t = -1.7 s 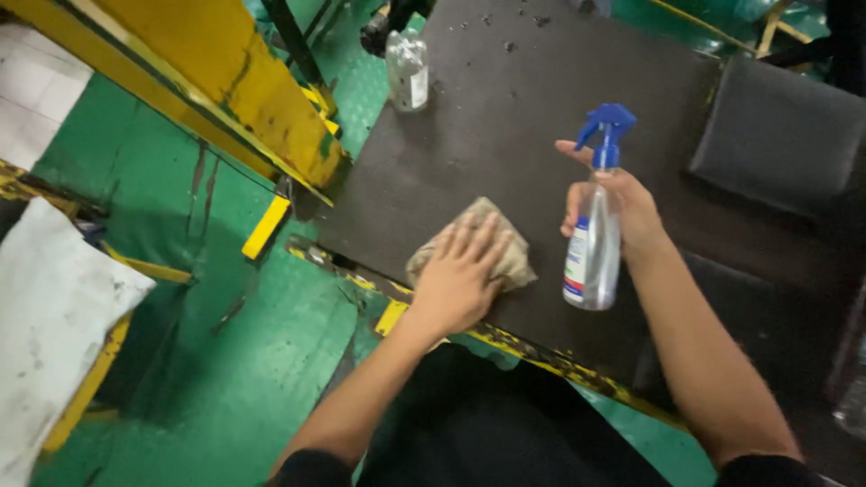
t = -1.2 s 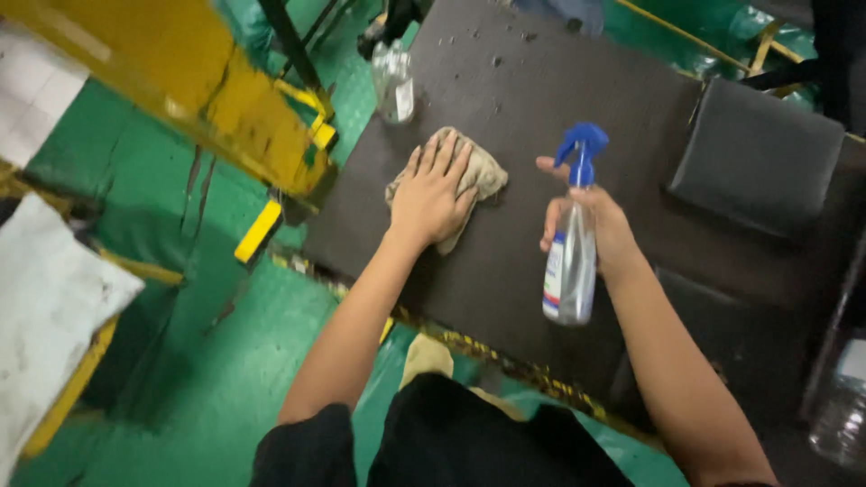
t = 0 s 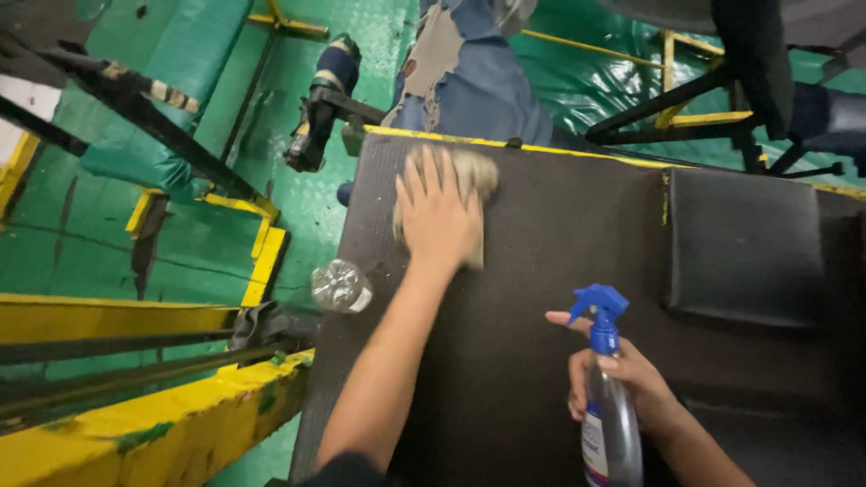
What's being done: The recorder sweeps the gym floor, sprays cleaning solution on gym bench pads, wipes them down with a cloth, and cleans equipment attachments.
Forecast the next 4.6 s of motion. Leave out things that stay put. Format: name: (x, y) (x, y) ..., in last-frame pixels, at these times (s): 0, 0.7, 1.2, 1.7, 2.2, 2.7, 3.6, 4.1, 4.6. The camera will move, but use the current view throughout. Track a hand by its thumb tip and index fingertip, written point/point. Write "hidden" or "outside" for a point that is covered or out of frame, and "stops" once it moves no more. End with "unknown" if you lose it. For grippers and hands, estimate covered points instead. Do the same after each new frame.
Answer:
beige cleaning cloth: (448, 200) (469, 350) (516, 291) (389, 449) (347, 465) (366, 352) (377, 343) (398, 453) (393, 475)
clear spray bottle with blue trigger: (609, 403) (612, 399) (627, 383) (622, 389) (490, 455) (487, 454) (577, 454) (611, 479) outside
left hand: (476, 194)/(446, 151) (496, 363)/(478, 300) (543, 307)/(537, 254) (410, 448)/(374, 407) (336, 468)/(324, 433) (387, 347)/(340, 315) (396, 325)/(348, 304) (421, 451)/(391, 406) outside/(404, 436)
right hand: (599, 351)/(554, 315) (607, 351)/(553, 308) (638, 339)/(581, 291) (625, 348)/(567, 294) (433, 435)/(410, 386) (447, 409)/(424, 362) (526, 412)/(493, 374) (572, 420)/(536, 382) (526, 453)/(497, 405)

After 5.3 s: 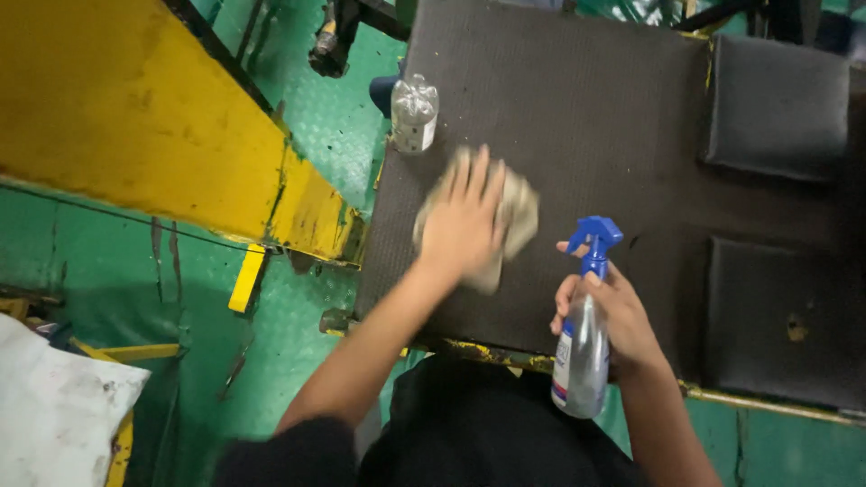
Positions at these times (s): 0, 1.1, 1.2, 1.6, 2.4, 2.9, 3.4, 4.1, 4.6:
beige cleaning cloth: (480, 216) (474, 251) (491, 303) (488, 239) (383, 322) (522, 208) (479, 241) (497, 159) (501, 136)
clear spray bottle with blue trigger: (585, 333) (671, 406) (678, 403) (657, 376) (530, 309) (664, 345) (708, 353) (647, 332) (573, 108)
left hand: (505, 213)/(495, 162) (499, 249)/(465, 205) (515, 302)/(490, 256) (510, 237)/(491, 187) (371, 329)/(368, 306) (552, 218)/(548, 176) (501, 235)/(476, 194) (511, 152)/(488, 108) (522, 127)/(499, 87)
right hand: (583, 272)/(559, 250) (676, 339)/(624, 306) (686, 339)/(630, 305) (665, 309)/(615, 286) (505, 263)/(486, 267) (652, 288)/(604, 272) (686, 294)/(638, 282) (652, 270)/(607, 256) (552, 43)/(532, 59)

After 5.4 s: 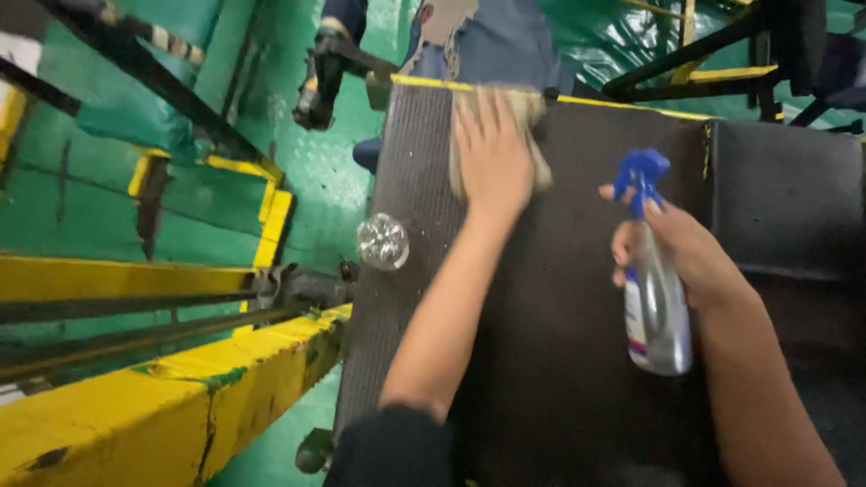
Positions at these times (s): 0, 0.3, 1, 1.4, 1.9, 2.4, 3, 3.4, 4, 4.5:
beige cleaning cloth: (501, 139) (456, 149) (503, 429) (502, 421) (525, 174) (477, 405) (527, 126) (513, 322) (530, 298) (562, 186)
clear spray bottle with blue trigger: (652, 277) (722, 368) (682, 480) (639, 460) (667, 464) (602, 353) (699, 408) (657, 386) (683, 428) (725, 481)
left hand: (510, 131)/(488, 94) (473, 133)/(433, 100) (513, 433)/(497, 380) (524, 408)/(503, 358) (548, 179)/(535, 133) (491, 404)/(468, 355) (550, 118)/(530, 78) (532, 332)/(539, 279) (556, 294)/(553, 243) (583, 187)/(587, 137)
right hand: (649, 202)/(606, 196) (737, 295)/(681, 272) (674, 413)/(631, 391) (620, 402)/(587, 370) (682, 406)/(641, 352) (595, 287)/(575, 283) (727, 338)/(687, 307) (661, 318)/(632, 304) (708, 367)/(673, 319) (756, 431)/(715, 371)

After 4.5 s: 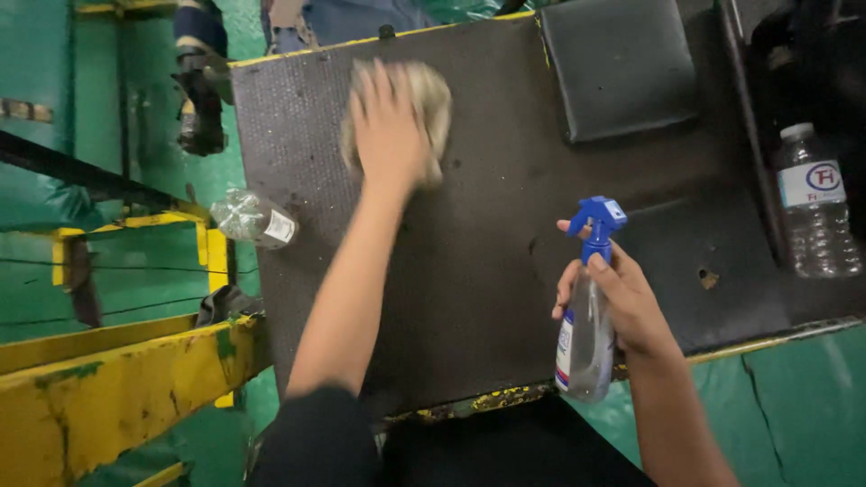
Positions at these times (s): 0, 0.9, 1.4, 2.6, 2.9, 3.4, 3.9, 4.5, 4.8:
beige cleaning cloth: (399, 122) (450, 206) (434, 91) (471, 139) (497, 291) (484, 51) (515, 190) (545, 282) (522, 158)
clear spray bottle with blue trigger: (589, 311) (598, 323) (580, 257) (619, 239) (575, 168) (675, 231) (666, 271) (711, 374) (707, 378)
left hand: (417, 116)/(398, 70) (472, 192)/(448, 144) (454, 76)/(436, 36) (494, 139)/(485, 92) (518, 286)/(510, 239) (503, 35)/outside (532, 187)/(530, 144) (564, 261)/(546, 216) (543, 149)/(531, 107)
right hand: (589, 257)/(564, 226) (584, 264)/(551, 238) (569, 191)/(543, 171) (620, 170)/(592, 156) (560, 101)/(549, 106) (692, 159)/(654, 141) (659, 215)/(633, 206) (693, 320)/(643, 287) (697, 328)/(644, 292)

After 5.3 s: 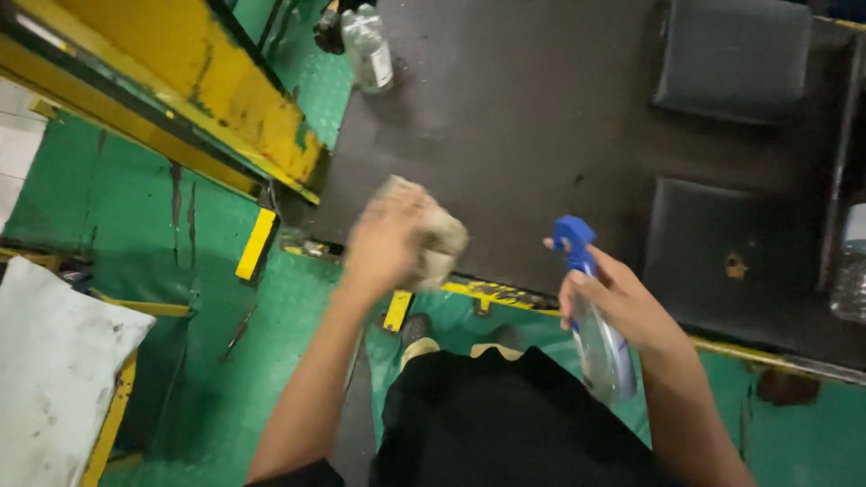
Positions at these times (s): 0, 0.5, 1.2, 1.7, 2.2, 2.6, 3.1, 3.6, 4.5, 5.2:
beige cleaning cloth: (417, 235) (317, 218) (379, 221) (384, 164) (582, 289) (474, 209) (390, 144) (436, 47) (547, 182) (603, 200)
clear spray bottle with blue trigger: (594, 319) (454, 262) (543, 341) (602, 345) (684, 367) (679, 359) (582, 256) (527, 205) (621, 248) (742, 375)
left hand: (420, 233)/(428, 202) (282, 211)/(288, 190) (395, 223)/(392, 176) (403, 154)/(385, 112) (596, 310)/(610, 264) (481, 203)/(462, 161) (398, 138)/(368, 102) (442, 35)/(416, 5) (562, 206)/(590, 162) (628, 199)/(637, 152)
right hand: (570, 269)/(554, 242) (410, 229)/(413, 231) (549, 285)/(536, 256) (609, 297)/(596, 271) (687, 320)/(656, 288) (667, 313)/(627, 281) (570, 204)/(546, 188) (524, 150)/(518, 148) (645, 195)/(617, 176) (779, 321)/(737, 285)

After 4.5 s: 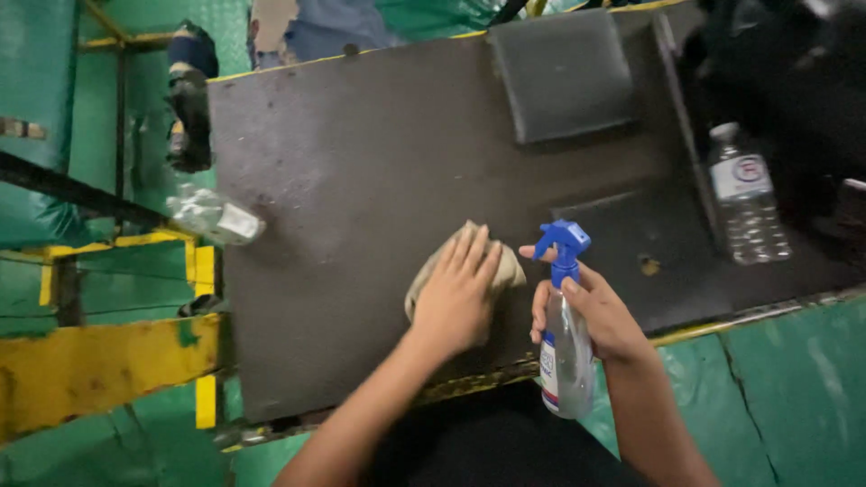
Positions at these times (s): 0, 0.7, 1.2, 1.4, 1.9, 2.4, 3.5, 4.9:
beige cleaning cloth: (464, 273) (523, 266) (584, 383) (576, 319) (526, 219) (561, 191) (495, 194) (642, 150)
clear spray bottle with blue trigger: (566, 333) (721, 386) (710, 406) (712, 415) (755, 376) (702, 230) (680, 213) (774, 259)
left hand: (489, 289)/(493, 238) (544, 254)/(529, 211) (591, 379)/(585, 336) (589, 321)/(562, 279) (528, 216)/(505, 184) (564, 171)/(553, 152) (504, 209)/(510, 175) (657, 164)/(682, 153)
right hand: (561, 279)/(526, 253) (726, 326)/(674, 297) (729, 346)/(680, 315) (743, 355)/(693, 324) (768, 314)/(720, 291) (690, 158)/(660, 177) (680, 145)/(644, 147) (781, 184)/(728, 180)

